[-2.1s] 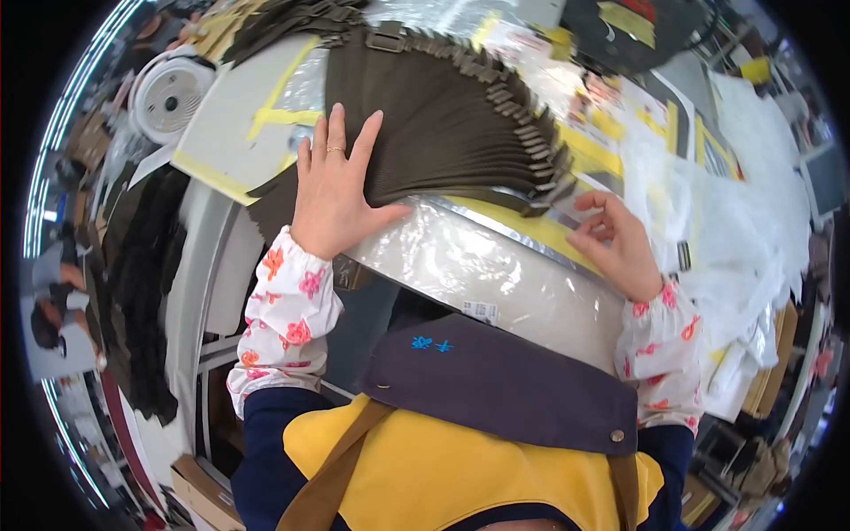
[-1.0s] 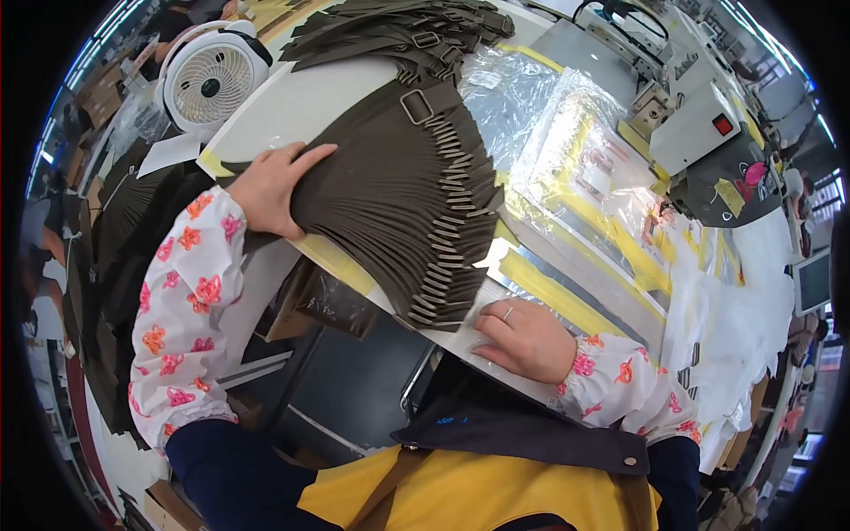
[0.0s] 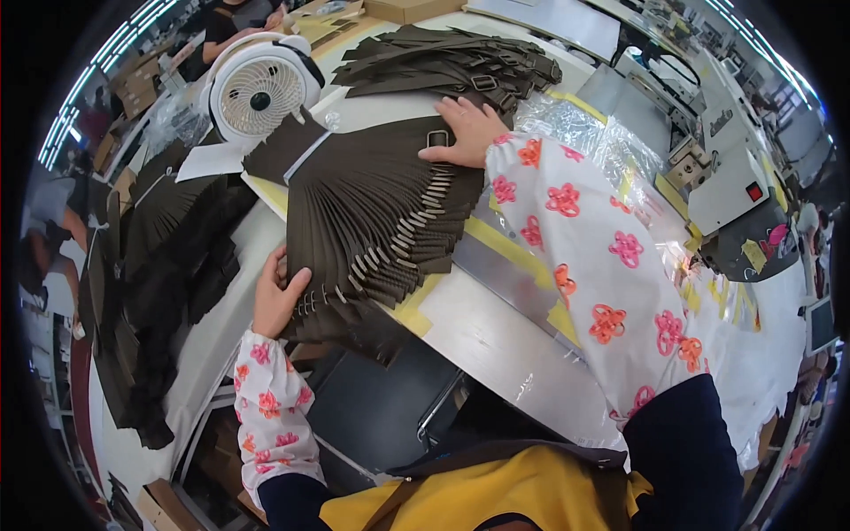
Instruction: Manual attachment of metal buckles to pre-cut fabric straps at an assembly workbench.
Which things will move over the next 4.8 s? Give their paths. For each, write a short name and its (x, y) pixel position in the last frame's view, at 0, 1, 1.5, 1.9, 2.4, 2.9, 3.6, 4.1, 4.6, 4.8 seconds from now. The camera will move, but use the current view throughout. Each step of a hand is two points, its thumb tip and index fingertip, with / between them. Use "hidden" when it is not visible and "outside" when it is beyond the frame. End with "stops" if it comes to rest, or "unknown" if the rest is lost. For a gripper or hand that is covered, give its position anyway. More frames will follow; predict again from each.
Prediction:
tied bundle of olive straps with buckles: (365, 199) (339, 198) (349, 186) stops
tied bundle of plain olive straps: hidden hidden (98, 248) (106, 229) (98, 235) (118, 268) (666, 370) (670, 371) (638, 365) (636, 353)
left hand: (303, 269)/(292, 244) (303, 159)/(299, 145) (125, 270)/(116, 263) (92, 232)/(73, 260) (104, 246)/(86, 260) (135, 297)/(96, 279) (586, 381)/(653, 385) (576, 374)/(627, 348) (598, 370)/(657, 319) (568, 351)/(628, 296)
right hand: (422, 155)/(442, 104) (373, 241)/(392, 213) (500, 292)/(490, 251) (457, 315)/(444, 266) (463, 324)/(439, 280) (434, 305)/(424, 269) (736, 337)/(710, 314) (688, 383)/(700, 351) (600, 405)/(649, 340) (620, 394)/(648, 327)

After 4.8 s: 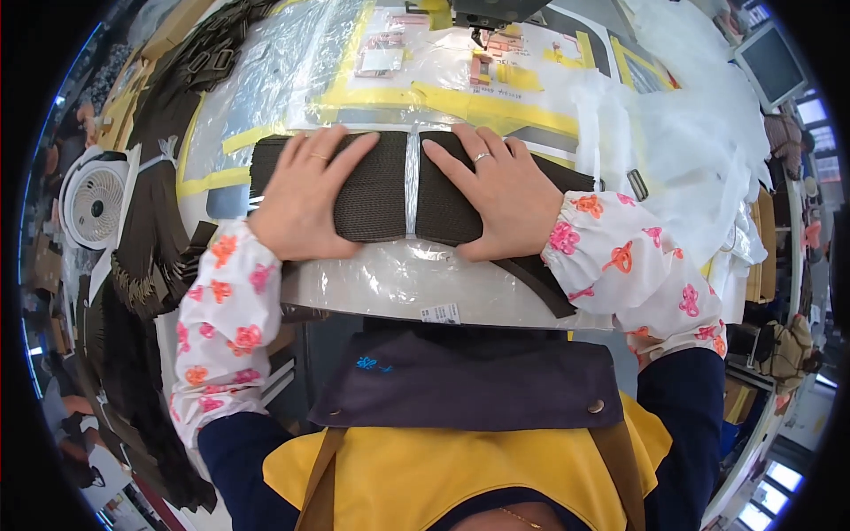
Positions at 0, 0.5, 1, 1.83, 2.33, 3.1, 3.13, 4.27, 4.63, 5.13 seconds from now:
tied bundle of plain olive straps: (412, 186) (408, 194) (410, 196) (419, 207) (370, 133) stops
metal slider buckle: hidden hidden hidden hidden hidden (618, 231) (617, 230) (468, 215) (456, 228) (473, 273)
left hand: (352, 229)/(369, 134) (405, 260)/(418, 147) (414, 253)/(429, 164) (428, 261)/(466, 187) (372, 171)/(394, 88) (482, 219)/(508, 200) (482, 220)/(508, 203) (443, 237)/(442, 228) (435, 227)/(435, 215) (472, 285)/(453, 265)
right hand: (471, 237)/(440, 146) (459, 242)/(437, 156) (521, 253)/(518, 197) (534, 268)/(535, 207) (508, 152)/(504, 99) (617, 229)/(627, 220) (617, 232)/(627, 223) (462, 223)/(465, 221) (451, 239)/(459, 231) (535, 280)/(542, 272)

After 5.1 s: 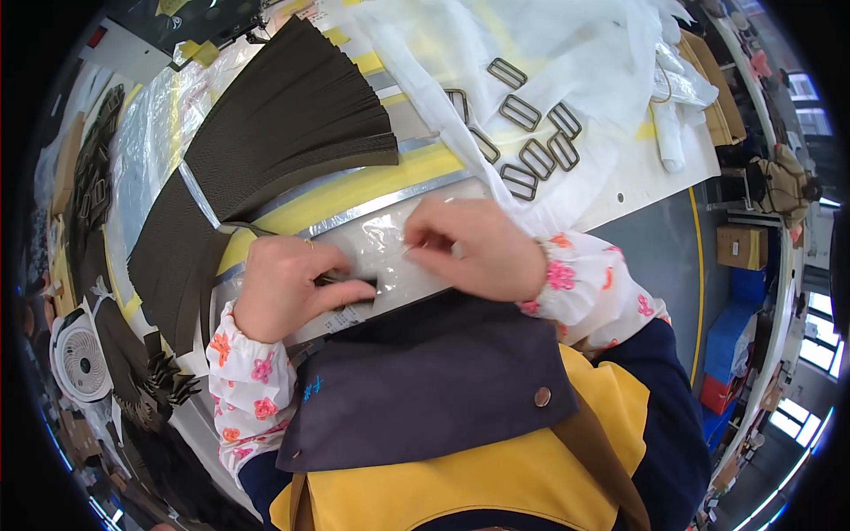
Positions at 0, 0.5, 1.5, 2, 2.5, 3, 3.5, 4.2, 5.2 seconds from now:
metal slider buckle: (329, 279) (347, 266) stops
metal slider buckle: (506, 73) (507, 75) (341, 204) (312, 203) (316, 197) (352, 232) stops
metal slider buckle: (564, 121) (564, 121) (564, 121) (564, 121) (564, 121) (563, 121) (531, 113) (344, 175) (311, 186)
left hand: (357, 279)/(328, 269) (344, 184)/(354, 151) (323, 198)/(330, 179) (295, 212)/(285, 206) (315, 214)/(301, 183) (351, 216)/(350, 203) (340, 175)/(353, 155) (317, 169)/(323, 156) (312, 197)/(296, 178)
right hand: (420, 243)/(422, 231) (529, 97)/(530, 90) (347, 181)/(336, 161) (317, 198)/(324, 195) (334, 215)/(336, 199) (551, 150)/(560, 134) (541, 120)/(535, 105) (351, 160)/(345, 160) (328, 188)/(331, 181)

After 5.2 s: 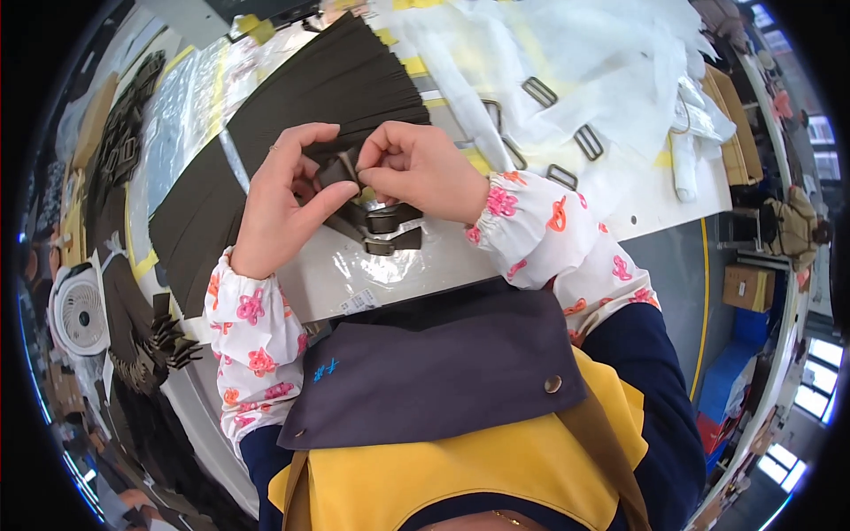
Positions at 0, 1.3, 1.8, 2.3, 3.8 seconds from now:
metal slider buckle: (351, 169) (372, 231) stops
metal slider buckle: (588, 142) (459, 142) (391, 154) (383, 170) (335, 171)
left hand: (350, 179)/(337, 159) (361, 152)/(361, 145) (358, 153)/(361, 145) (366, 164)/(362, 155) (337, 162)/(329, 150)
right hand: (365, 174)/(369, 168) (498, 136)/(481, 125) (399, 156)/(398, 138) (388, 167)/(382, 153) (350, 182)/(352, 172)

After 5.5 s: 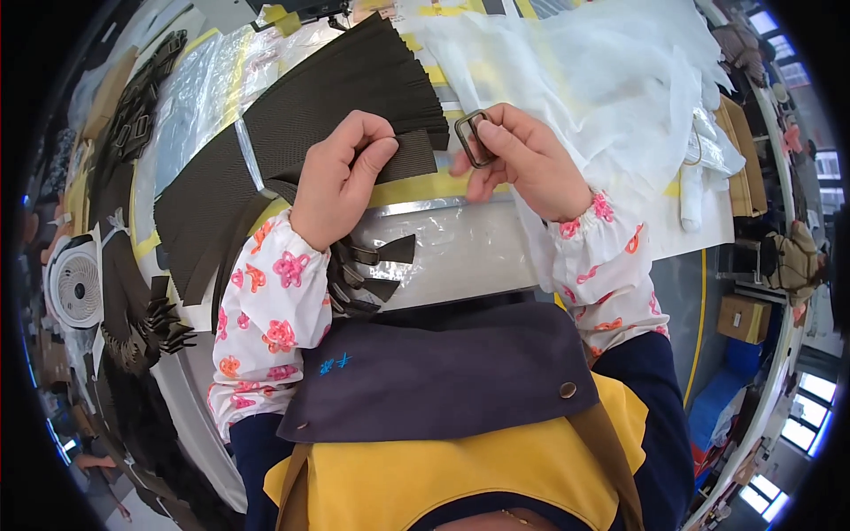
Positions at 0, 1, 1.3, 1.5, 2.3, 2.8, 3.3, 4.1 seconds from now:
metal slider buckle: (475, 139) (385, 173) (372, 167) (360, 164) (348, 208) (357, 225) (366, 244) (366, 244)
metal slider buckle: (505, 131) (505, 131) (505, 131) (505, 131) (505, 131) (509, 128) (513, 126) (465, 152)
left hand: (390, 145)/(384, 144) (390, 168)/(388, 153) (354, 185)/(348, 177) (347, 176)/(337, 171) (382, 210)/(366, 200) (392, 203)/(392, 183) (387, 156)/(404, 135) (395, 166)/(400, 150)
right hand: (485, 131)/(476, 136) (397, 155)/(395, 157) (372, 172)/(382, 172) (366, 178)/(375, 176) (412, 186)/(415, 175) (508, 121)/(517, 109) (502, 134)/(510, 116) (477, 150)/(474, 142)

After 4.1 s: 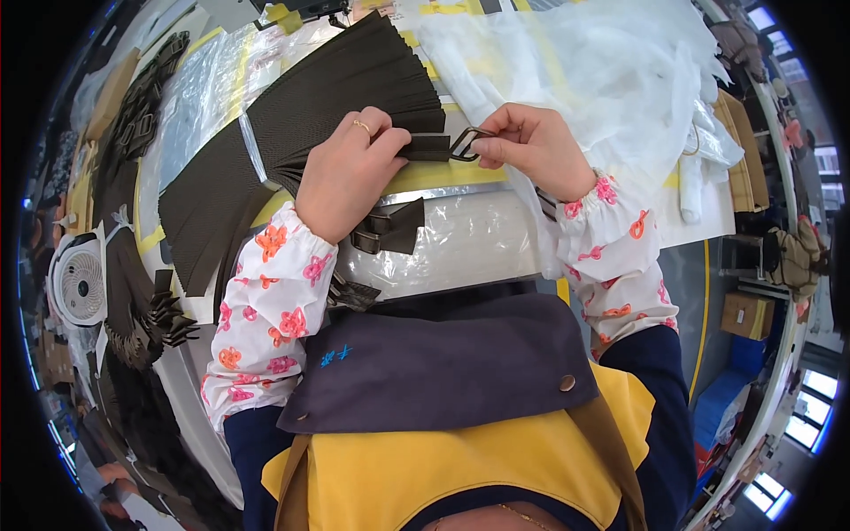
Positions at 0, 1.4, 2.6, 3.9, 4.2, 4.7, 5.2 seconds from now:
metal slider buckle: (467, 143) (352, 164) hidden (372, 230) stops
metal slider buckle: hidden hidden (571, 189) (432, 165) (393, 162) (363, 161) (367, 166)
left hand: (399, 158)/(404, 142) (338, 172)/(328, 166) (396, 180)/(399, 151) (396, 151)/(399, 145) (387, 148)/(395, 134) (352, 167)/(343, 162) (358, 161)/(347, 148)
right hand: (479, 142)/(476, 134) (359, 163)/(366, 159) (576, 202)/(577, 179) (444, 156)/(442, 156) (408, 142)/(395, 146) (373, 160)/(377, 162) (375, 164)/(380, 162)

